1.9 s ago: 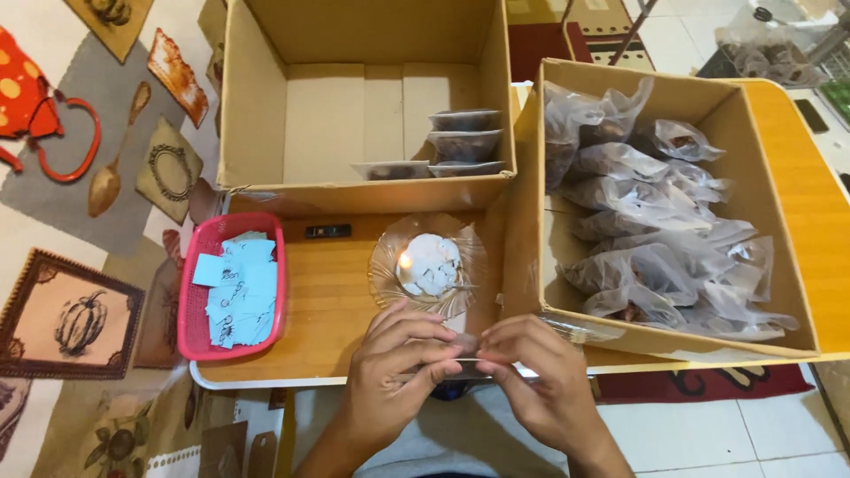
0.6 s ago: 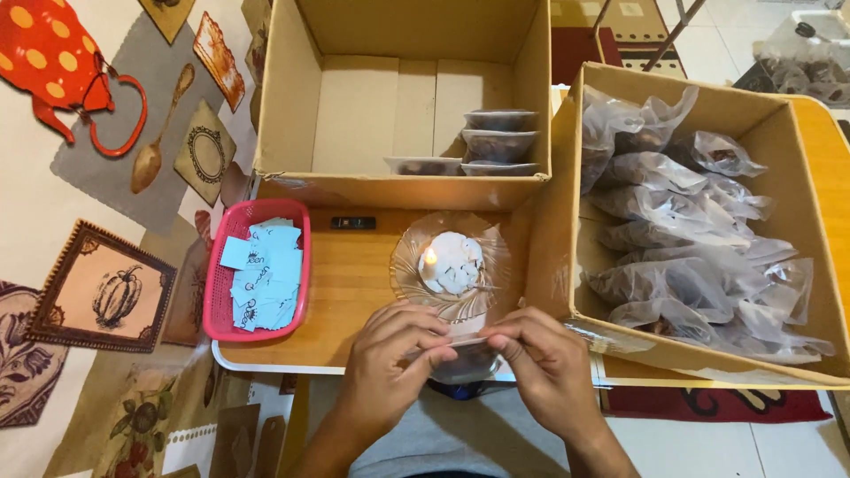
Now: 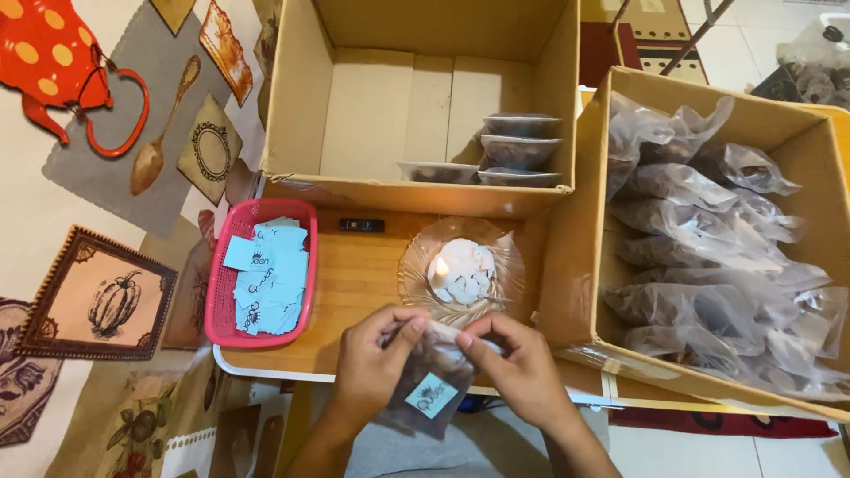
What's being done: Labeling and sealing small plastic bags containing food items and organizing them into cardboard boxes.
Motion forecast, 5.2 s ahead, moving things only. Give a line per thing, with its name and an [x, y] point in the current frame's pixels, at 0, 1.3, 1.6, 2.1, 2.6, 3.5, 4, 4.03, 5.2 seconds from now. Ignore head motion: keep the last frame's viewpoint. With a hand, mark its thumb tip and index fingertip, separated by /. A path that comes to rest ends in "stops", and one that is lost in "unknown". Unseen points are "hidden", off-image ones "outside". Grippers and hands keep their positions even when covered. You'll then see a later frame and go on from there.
plastic food bag with blue label: [432, 378] [440, 336] [438, 332] [429, 326] [416, 322] [433, 330] [444, 334] [444, 334] [403, 319]
left hand: [420, 325]/[427, 320] [448, 322]/[434, 281] [443, 317]/[431, 278] [430, 312]/[419, 274] [417, 307]/[404, 271] [433, 315]/[424, 277] [450, 322]/[436, 281] [448, 321]/[435, 280] [402, 310]/[389, 270]
right hand: [459, 340]/[462, 347] [477, 286]/[474, 298] [473, 284]/[469, 295] [463, 276]/[459, 290] [463, 280]/[455, 290] [484, 296]/[480, 305] [498, 300]/[494, 310] [497, 299]/[493, 309] [452, 277]/[450, 294]

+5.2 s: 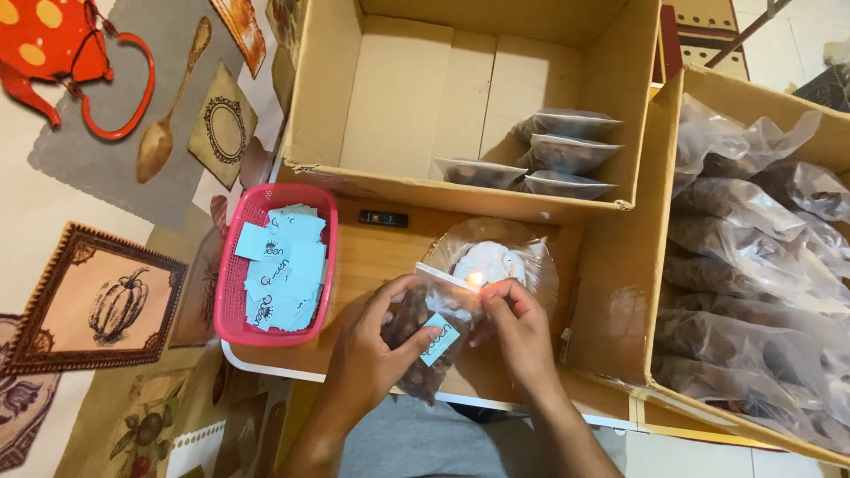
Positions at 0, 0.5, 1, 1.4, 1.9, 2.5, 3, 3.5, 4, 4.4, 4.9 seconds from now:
plastic food bag with blue label: [432, 335] [459, 395] [494, 440] [505, 453] [500, 463] [489, 447] [488, 442] [492, 442] [490, 454] [484, 433] [505, 450]
left hand: [434, 329]/[420, 281] [441, 363]/[446, 355] [466, 422]/[468, 420] [486, 441]/[492, 428] [493, 452]/[503, 436] [456, 429]/[467, 421] [464, 421]/[432, 376] [478, 429]/[469, 404] [477, 436]/[475, 438] [439, 415]/[440, 422] [500, 429]/[514, 410]
right hand: [487, 291]/[483, 309] [512, 360]/[509, 366] [532, 435]/[531, 427] [530, 449]/[526, 440] [510, 455]/[511, 440] [513, 448]/[512, 437] [507, 443]/[511, 434] [512, 439]/[513, 430] [504, 454]/[508, 444] [530, 429]/[536, 419] [516, 459]/[519, 442]

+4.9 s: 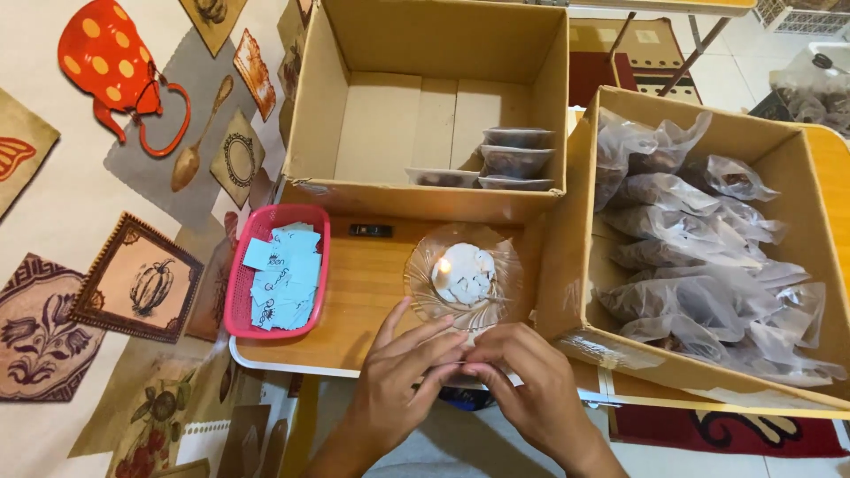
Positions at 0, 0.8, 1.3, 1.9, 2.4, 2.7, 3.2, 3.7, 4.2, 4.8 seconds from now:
plastic food bag with blue label: [460, 369] [464, 368] [463, 374] [469, 369] [456, 394] [449, 430] [460, 295] [432, 98] [435, 130] [444, 159]
left hand: [459, 363]/[463, 335] [429, 353]/[421, 308] [417, 352]/[413, 309] [432, 366]/[450, 315] [440, 348]/[464, 369] [457, 373]/[497, 403] [430, 300]/[438, 308] [347, 80]/[379, 65] [429, 102]/[439, 70] [425, 139]/[430, 133]
right hand: [465, 370]/[468, 360] [495, 346]/[493, 351] [500, 341]/[498, 347] [519, 318]/[519, 324] [524, 358]/[486, 345] [500, 405]/[478, 398] [534, 283]/[533, 280] [510, 69]/[514, 72] [450, 101]/[459, 97] [467, 150]/[467, 141]

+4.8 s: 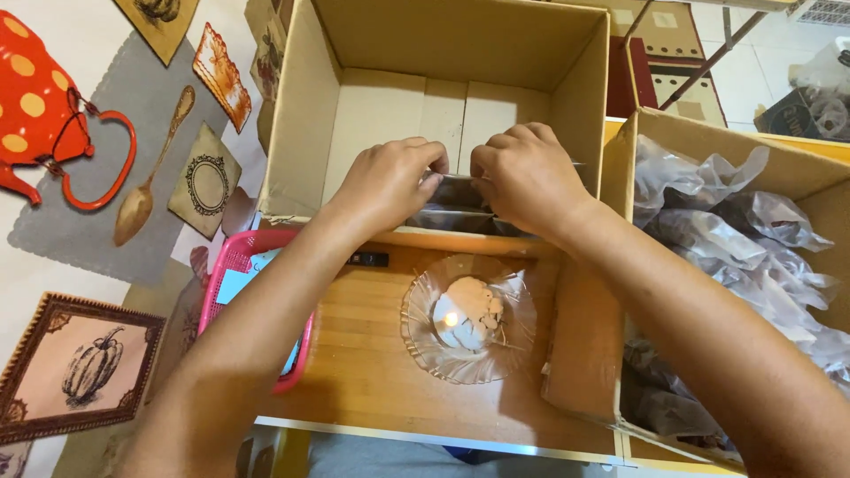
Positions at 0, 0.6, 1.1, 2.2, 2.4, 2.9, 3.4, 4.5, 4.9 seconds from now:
unlabeled plastic food bag: [648, 189] [648, 189] [648, 189] [637, 187] [633, 193] [643, 209] [791, 268] [483, 473] [521, 433]
left hand: [435, 180]/[441, 172] [436, 194]/[442, 163] [514, 256]/[477, 262] [688, 222]/[715, 180] [679, 206]/[692, 189] [700, 214]/[700, 213] outside outside outside
right hand: [482, 186]/[483, 176] [487, 183]/[491, 172] [542, 235]/[573, 248] [717, 280]/[724, 275] [721, 280]/[725, 278] [725, 269]/[726, 256] [776, 352]/[809, 293] outside outside

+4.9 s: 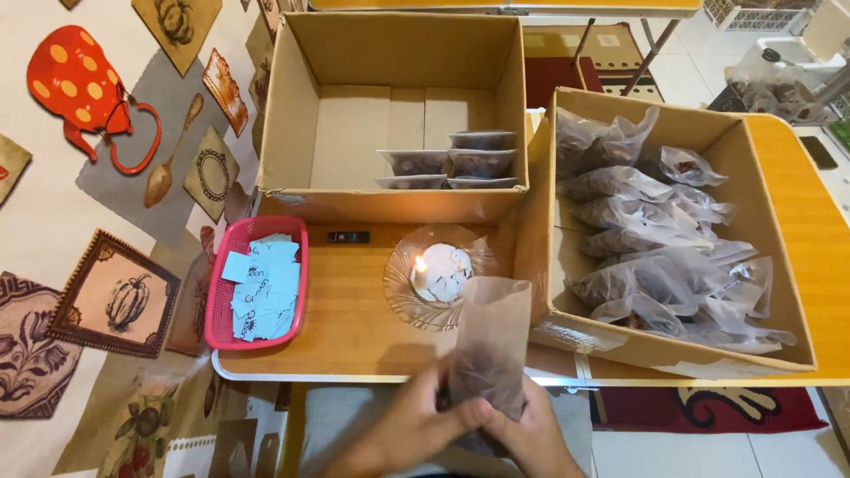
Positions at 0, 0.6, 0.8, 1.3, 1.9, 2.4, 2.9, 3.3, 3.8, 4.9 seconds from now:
unlabeled plastic food bag: [487, 356] [489, 371] [477, 365] [460, 359] [472, 364] [496, 343] [489, 333] [495, 334] [497, 333] [440, 358]
left hand: [488, 405]/[499, 368] [490, 426]/[484, 365] [465, 403]/[473, 357] [431, 377]/[449, 359] [445, 378]/[446, 380] [478, 402]/[479, 371] [480, 404]/[470, 384] [464, 388]/[450, 358] [440, 370]/[451, 341] [439, 361]/[438, 354]
right hand: [479, 405]/[477, 385] [495, 382]/[467, 356] [466, 393]/[448, 353] [454, 390]/[444, 363] [474, 384]/[473, 342] [490, 375]/[490, 351] [497, 372]/[483, 336] [468, 375]/[474, 350] [457, 376]/[459, 350] [432, 398]/[438, 342]

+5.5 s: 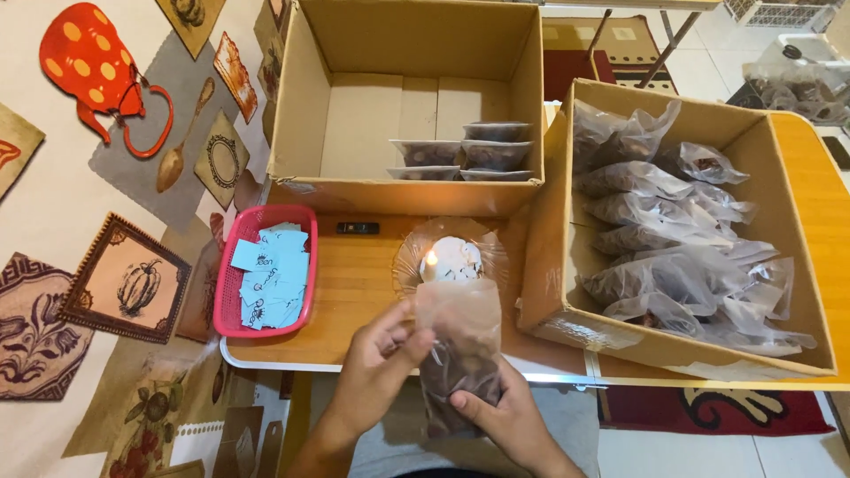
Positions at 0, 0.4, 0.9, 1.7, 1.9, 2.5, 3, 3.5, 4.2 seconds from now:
unlabeled plastic food bag: [460, 358] [466, 336] [468, 333] [453, 343] [468, 353] [454, 354] [457, 360] [450, 376] [447, 368]
left hand: [430, 335]/[425, 295] [472, 366]/[465, 354] [480, 365]/[469, 333] [467, 360]/[463, 335] [480, 375]/[472, 344] [462, 352]/[466, 332] [423, 341]/[440, 313] [381, 309]/[397, 334] [454, 365]/[440, 328]
right hand: [452, 398]/[452, 357] [471, 380]/[464, 366] [469, 381]/[463, 365] [465, 371]/[461, 345] [464, 381]/[454, 355] [466, 393]/[455, 346] [457, 390]/[450, 360] [460, 409]/[447, 371] [451, 402]/[441, 373]

